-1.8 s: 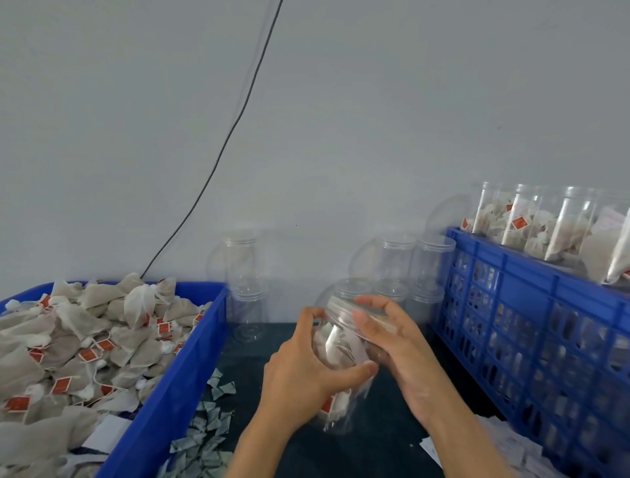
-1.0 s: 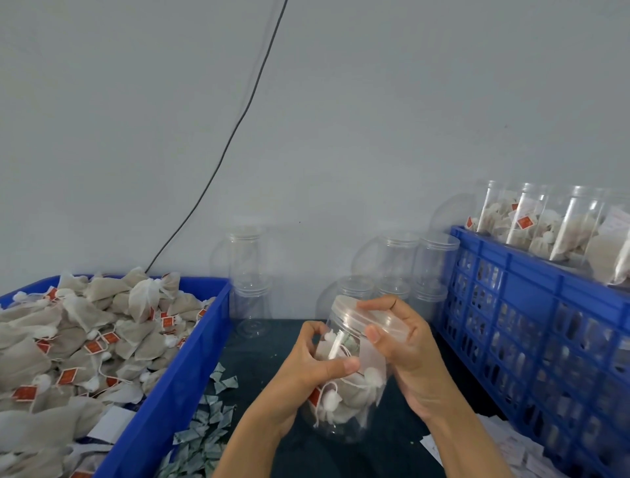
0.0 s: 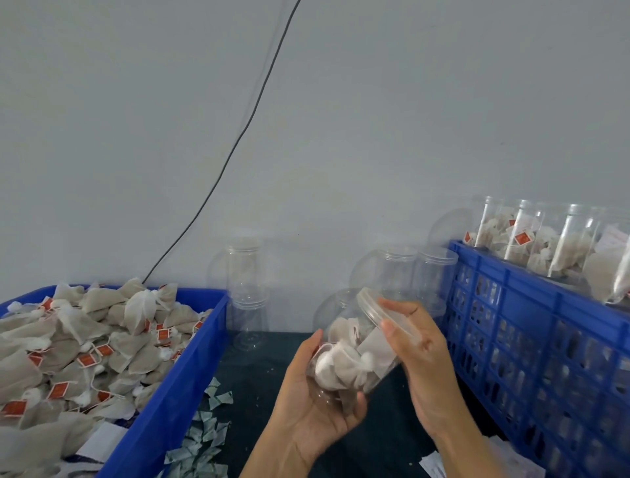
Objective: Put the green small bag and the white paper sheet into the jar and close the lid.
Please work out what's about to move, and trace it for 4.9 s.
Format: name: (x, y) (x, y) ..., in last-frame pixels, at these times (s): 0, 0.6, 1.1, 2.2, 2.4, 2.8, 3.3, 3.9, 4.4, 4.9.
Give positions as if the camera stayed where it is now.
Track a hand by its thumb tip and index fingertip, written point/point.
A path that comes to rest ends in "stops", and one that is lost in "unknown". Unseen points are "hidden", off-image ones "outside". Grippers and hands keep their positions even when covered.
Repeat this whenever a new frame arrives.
filled clear jar with lid: (358, 352) (341, 347) (332, 361) (351, 355) (346, 354) (356, 357) (358, 343) (407, 355) (561, 308) outside
left hand: (337, 335)/(370, 354) (322, 331)/(347, 352) (313, 341)/(329, 360) (322, 337)/(347, 351) (321, 339)/(359, 359) (330, 341)/(366, 363) (326, 335)/(371, 344) (368, 346)/(403, 350) (528, 313)/(516, 311) outside
right hand: (378, 325)/(375, 305) (359, 317)/(365, 296) (347, 336)/(354, 302) (356, 315)/(386, 292) (365, 346)/(392, 284) (364, 332)/(388, 297) (352, 334)/(399, 284) (406, 303)/(456, 267) (549, 266)/(604, 199) outside

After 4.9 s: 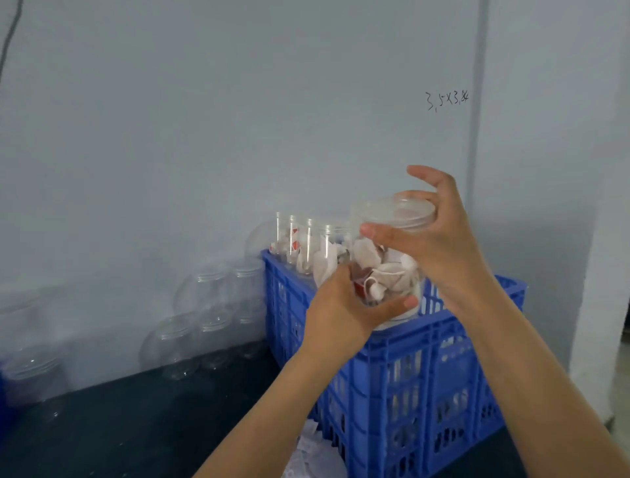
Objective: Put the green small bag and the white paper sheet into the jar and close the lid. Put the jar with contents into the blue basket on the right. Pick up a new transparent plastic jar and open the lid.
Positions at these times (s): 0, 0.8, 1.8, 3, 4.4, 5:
filled clear jar with lid: (390, 261) (463, 254) (451, 296) hidden hidden hidden
clear plastic jar: (176, 350) (176, 350) (176, 350) (176, 350) (114, 434) outside
clear round lid: (173, 328) (173, 328) (173, 328) (173, 328) (137, 391) (110, 439)
left hand: (419, 299)/(375, 276) (428, 294)/(443, 267) (416, 301)/(434, 298) (147, 387)/(146, 372) (154, 455)/(92, 410) outside/(86, 477)
right hand: (366, 231)/(404, 163) (445, 216)/(492, 194) (424, 294)/(425, 284) (189, 356)/(186, 345) (98, 401)/(152, 359) (89, 477)/(155, 394)

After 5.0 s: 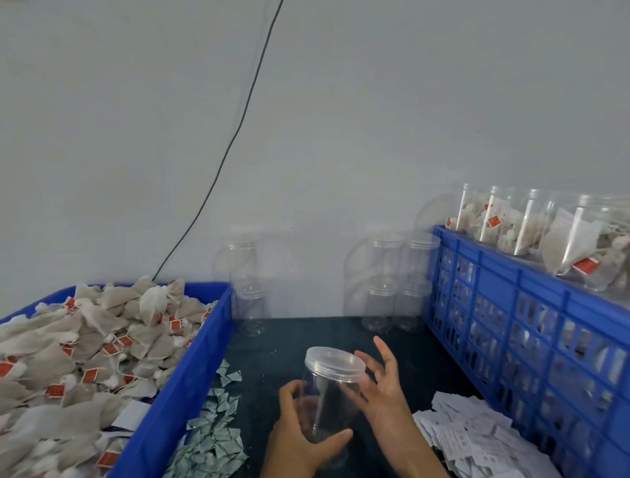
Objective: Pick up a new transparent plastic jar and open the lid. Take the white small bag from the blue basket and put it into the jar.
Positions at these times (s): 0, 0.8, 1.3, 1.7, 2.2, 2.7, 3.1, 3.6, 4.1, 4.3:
clear plastic jar: (329, 397) (336, 404) (337, 404) (334, 427) (316, 405) (307, 405) (312, 376) stops
clear round lid: (335, 363) (356, 378) (355, 376) (355, 379) (388, 376) (349, 408) (356, 400) (356, 400) hidden hidden
left hand: (354, 447)/(314, 386) (352, 452)/(321, 379) (350, 456)/(320, 387) (335, 449)/(338, 420) (332, 437)/(311, 382) (323, 451)/(283, 383) (262, 350)/(246, 328) (133, 324)/(139, 330) (128, 333)/(136, 324) (133, 324)/(137, 313)
right hand: (348, 387)/(364, 337) (345, 393)/(381, 341) (339, 396)/(369, 345) (357, 386)/(349, 363) (364, 398)/(402, 347) (362, 420)/(335, 363) (371, 352)/(338, 332) (187, 309)/(164, 309) (180, 317)/(165, 314) (203, 312)/(190, 299)

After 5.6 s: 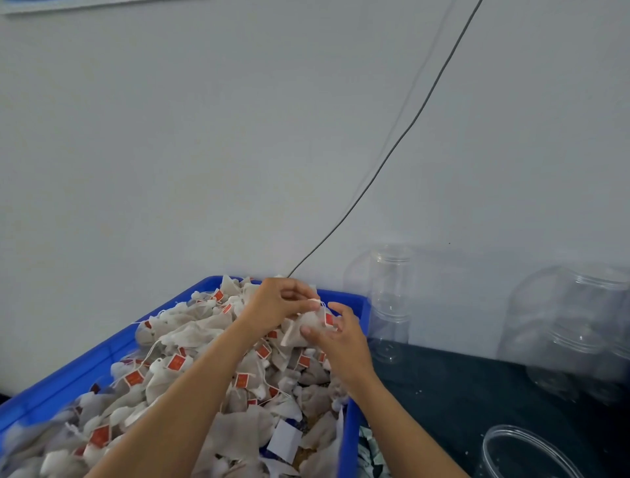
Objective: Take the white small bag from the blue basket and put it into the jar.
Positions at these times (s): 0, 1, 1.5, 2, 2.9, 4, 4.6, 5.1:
bunch of white tea bags: (307, 327) (336, 327) (303, 341) (310, 341) (304, 329) (311, 336) (307, 340) (322, 329)
left hand: (318, 305)/(316, 298) (313, 346)/(315, 340) (314, 316)/(309, 311) (268, 363)/(268, 345) (301, 300)/(299, 297) (288, 314)/(283, 317) (292, 309)/(297, 320) (278, 349)/(290, 331)
right hand: (300, 322)/(317, 306) (334, 314)/(332, 323) (290, 335)/(292, 316) (298, 332)/(305, 332) (294, 326)/(297, 310) (300, 326)/(303, 321) (292, 332)/(293, 328) (312, 321)/(317, 322)

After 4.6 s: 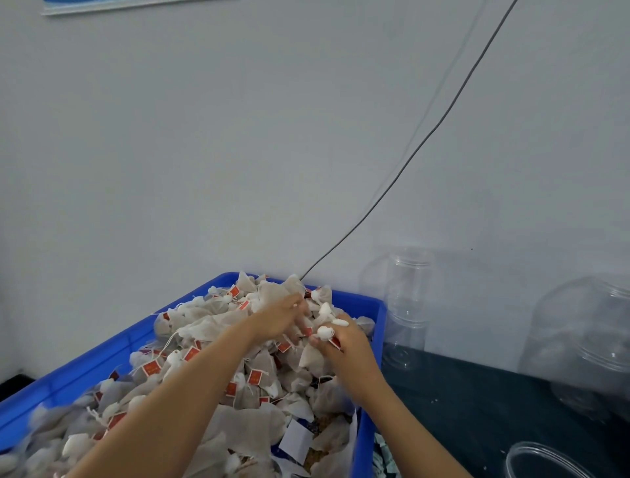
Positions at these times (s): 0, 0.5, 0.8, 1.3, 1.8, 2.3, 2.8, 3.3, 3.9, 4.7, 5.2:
bunch of white tea bags: (322, 340) (337, 330) (337, 330) (353, 313) (549, 353) (620, 406) outside outside outside outside outside
single white tea bag: hidden hidden (288, 298) (300, 267) (468, 305) (550, 365) (581, 441) outside stops
left hand: (308, 308)/(312, 319) (291, 348)/(304, 330) (286, 305)/(283, 304) (303, 279)/(292, 274) (420, 308)/(435, 304) (506, 369)/(504, 361) (558, 434)/(541, 428) (533, 406)/(564, 404) (586, 468)/(572, 449) (576, 419)/(567, 420) (607, 464)/(572, 401)
right hand: (308, 331)/(308, 328) (328, 321)/(333, 322) (328, 320)/(333, 326) (346, 301)/(347, 300) (526, 330)/(526, 341) (597, 378)/(580, 380) outside/(623, 412) outside/(623, 439) outside (628, 413)/(591, 417) outside/(577, 399)

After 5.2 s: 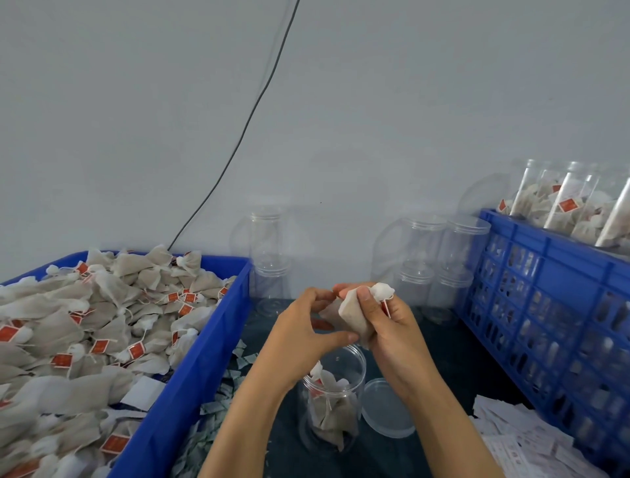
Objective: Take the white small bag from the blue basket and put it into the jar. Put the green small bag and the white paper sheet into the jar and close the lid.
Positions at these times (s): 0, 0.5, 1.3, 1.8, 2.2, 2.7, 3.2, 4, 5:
bunch of white tea bags: (362, 309) (377, 307) (325, 346) (326, 390) (330, 396) stops
small green packet: hidden hidden hidden hidden hidden (252, 379) (326, 360) (330, 372) (330, 372)
white paper sheet: hidden hidden hidden hidden hidden (455, 430) (455, 430) (463, 434) (461, 410)
left hand: (359, 335)/(344, 297) (342, 326)/(328, 348) (310, 319)/(316, 320) (288, 326)/(299, 329) (244, 348)/(265, 333) (260, 390)/(252, 373) (339, 336)/(332, 347) (343, 421)/(345, 321) (345, 420)/(346, 328)
right hand: (361, 288)/(338, 292) (371, 284)/(357, 297) (313, 331)/(325, 325) (330, 354)/(312, 353) (356, 328)/(321, 333) (412, 327)/(393, 320) (420, 332)/(402, 327) (459, 437)/(461, 418) (445, 396)/(459, 401)

